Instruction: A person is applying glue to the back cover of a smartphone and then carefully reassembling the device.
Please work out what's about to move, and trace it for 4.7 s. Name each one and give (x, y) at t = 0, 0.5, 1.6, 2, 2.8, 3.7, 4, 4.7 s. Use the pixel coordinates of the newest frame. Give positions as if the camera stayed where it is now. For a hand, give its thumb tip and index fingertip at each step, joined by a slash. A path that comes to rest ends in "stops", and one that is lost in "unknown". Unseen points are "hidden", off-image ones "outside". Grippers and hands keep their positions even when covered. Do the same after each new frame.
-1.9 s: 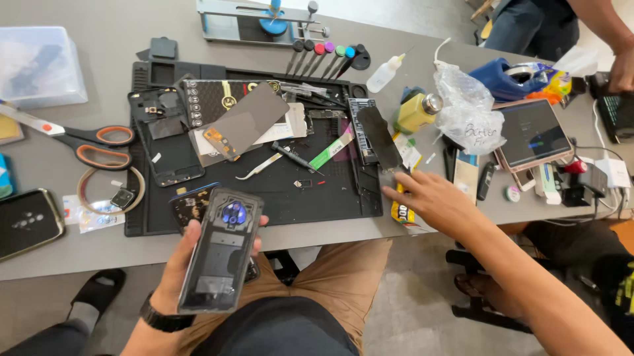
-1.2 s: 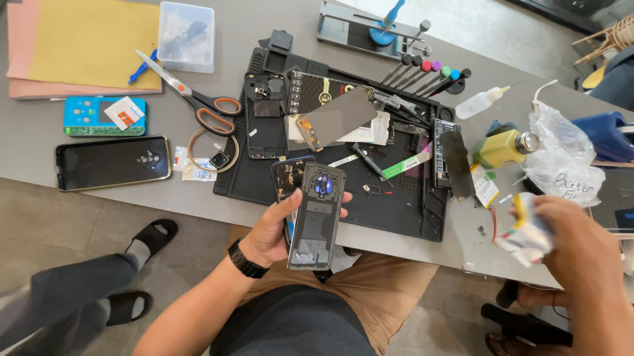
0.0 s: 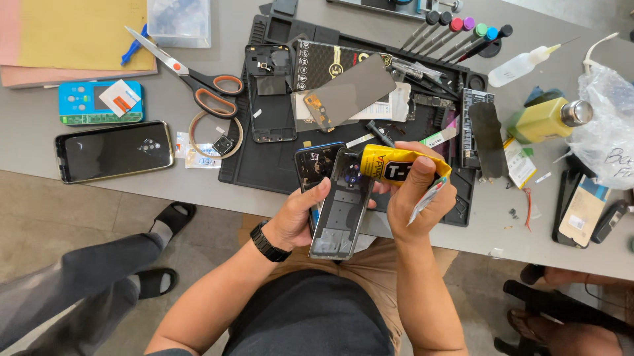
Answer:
yellow glue tube: (400, 168) (396, 167) (445, 164) (427, 157) (410, 159) (411, 164) (410, 167) (402, 169)
right hand: (432, 168)/(401, 148) (425, 163)/(399, 148) (565, 192)/(464, 90) (483, 130)/(444, 140) (466, 142)/(434, 150) (461, 154)/(423, 157) (385, 177)/(419, 162) (354, 181)/(417, 164)

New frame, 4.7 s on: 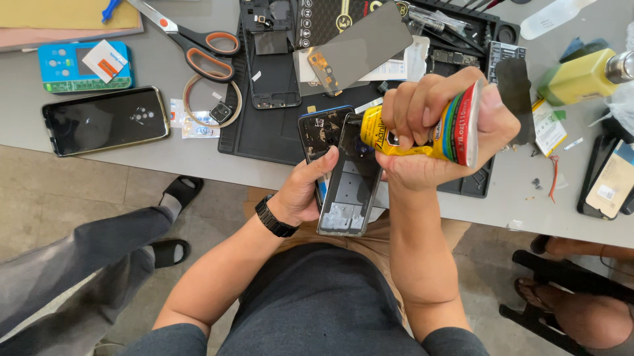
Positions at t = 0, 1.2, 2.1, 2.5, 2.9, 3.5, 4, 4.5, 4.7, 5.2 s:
yellow glue tube: (421, 131) (405, 144) (398, 157) (396, 160) (391, 167) (388, 174) (382, 182) (468, 167) (476, 173) (407, 179)
phone back cover: (350, 176) (350, 176) (348, 173) (348, 171) (348, 169) (350, 166) stops
left hand: (336, 157)/(360, 156) (337, 154)/(359, 152) (335, 151)/(365, 144) (334, 149)/(363, 142) (334, 148)/(363, 141) (334, 147)/(363, 146) (331, 144)/(358, 143) (329, 141)/(380, 141) (329, 140)/(379, 141) (331, 141)/(364, 142)
right hand: (365, 146)/(438, 124) (366, 164)/(441, 126) (371, 180)/(423, 153) (367, 182)/(418, 161) (362, 186)/(415, 162) (359, 193)/(419, 169) (431, 152)/(399, 189) (510, 164)/(483, 133) (510, 169)/(493, 143) (497, 128)/(411, 186)

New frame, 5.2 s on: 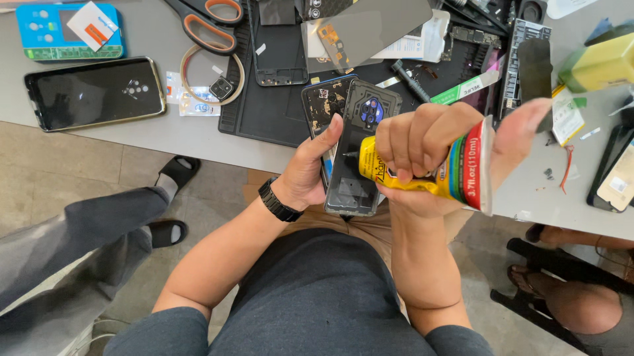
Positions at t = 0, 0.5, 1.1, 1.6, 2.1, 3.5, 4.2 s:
yellow glue tube: (428, 168) (406, 159) (404, 164) (396, 177) (393, 190) (384, 221) (413, 221)
left hand: (340, 124)/(376, 125) (340, 123)/(374, 127) (340, 125)/(373, 125) (340, 123)/(372, 128) (339, 123)/(374, 127) (340, 123)/(389, 120) (340, 122)/(390, 119)
right hand: (536, 114)/(433, 176) (455, 117)/(424, 168) (375, 198)/(455, 109) (449, 135)/(417, 184) (438, 151)/(414, 199) (431, 188)/(395, 231) (393, 240)/(431, 222)

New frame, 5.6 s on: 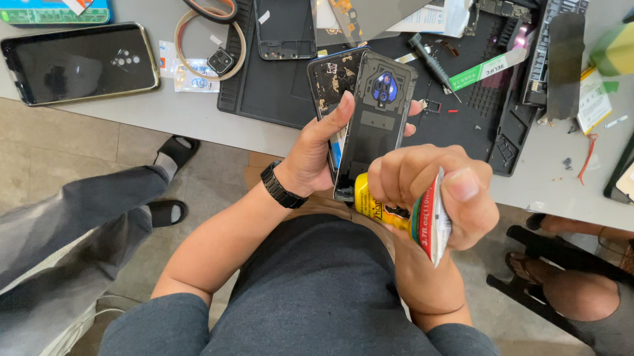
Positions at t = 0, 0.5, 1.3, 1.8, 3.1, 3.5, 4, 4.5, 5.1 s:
yellow glue tube: (398, 208) (401, 220) (415, 221) (428, 221) (473, 212) (477, 162) (467, 164) (456, 170) (453, 177)
phone back cover: (374, 128) (375, 127) (375, 127) (375, 127) (377, 134) (383, 149) (381, 148) stops
opened blue smartphone: (335, 102) (334, 101) (335, 101) (333, 102) (337, 110) (344, 122) (342, 119) stops
left hand: (350, 103)/(403, 101) (350, 101)/(405, 103) (351, 102)/(404, 102) (349, 101)/(406, 103) (355, 115)/(406, 108) (366, 142)/(405, 111) (365, 137)/(405, 111) (365, 135)/(404, 109) (364, 132)/(401, 110)
right hand: (448, 192)/(422, 218) (445, 202)/(422, 229) (459, 203)/(435, 231) (473, 207)/(446, 231) (491, 213)/(491, 221) (532, 154)/(500, 175) (512, 144)/(485, 172) (511, 146)/(479, 185) (502, 158)/(478, 195)

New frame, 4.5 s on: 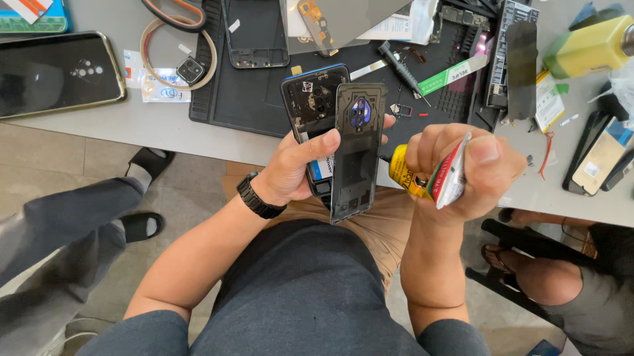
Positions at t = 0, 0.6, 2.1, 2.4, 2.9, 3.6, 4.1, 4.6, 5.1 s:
yellow glue tube: (428, 172) (426, 179) (419, 220) (480, 175) (461, 114) (452, 120) (442, 130) (433, 142) (426, 157)
left hand: (340, 143)/(377, 115) (339, 139)/(374, 116) (332, 135)/(367, 105) (339, 148)/(377, 119) (342, 157)/(378, 123) (344, 157)/(378, 122) (343, 155)/(377, 124) (343, 153)/(377, 121) (345, 143)/(364, 105)
right hand: (476, 149)/(450, 186) (469, 160)/(450, 195) (455, 208)/(443, 232) (556, 163)/(493, 187) (539, 87)/(483, 125) (520, 85)/(488, 128) (499, 94)/(479, 140) (483, 110)/(463, 154) (476, 132)/(448, 172)

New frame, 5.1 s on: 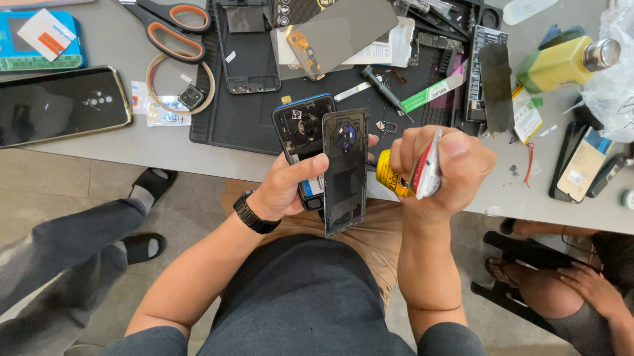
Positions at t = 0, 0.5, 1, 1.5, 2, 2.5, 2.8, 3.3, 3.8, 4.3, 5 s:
yellow glue tube: (408, 170) (427, 129) (419, 131) (423, 130) (413, 133) (403, 133) (398, 136) (415, 131) (427, 130) (607, 125) (525, 152)
phone back cover: (345, 171) (346, 180) (346, 181) (346, 181) (347, 181) (346, 181) (346, 180) (344, 181) (345, 180) (322, 172) (341, 162)
opened blue smartphone: (305, 148) (309, 153) (310, 155) (310, 156) (312, 156) (312, 155) (312, 155) (310, 155) (309, 153) (281, 132) (294, 134)
left hand: (333, 160)/(350, 125) (331, 175)/(366, 145) (331, 176)/(365, 146) (331, 177)/(365, 147) (333, 176)/(362, 151) (335, 176)/(362, 157) (334, 175)/(355, 156) (331, 175)/(361, 150) (329, 174)/(366, 146) (297, 162)/(342, 138) (315, 148)/(357, 119)
right hand: (450, 146)/(429, 184) (490, 95)/(463, 126) (479, 97)/(457, 133) (481, 96)/(461, 135) (474, 97)/(451, 135) (468, 97)/(440, 135) (465, 95)/(435, 144) (477, 93)/(451, 133) (488, 92)/(463, 127) outside/(622, 112) (516, 195)/(512, 164)

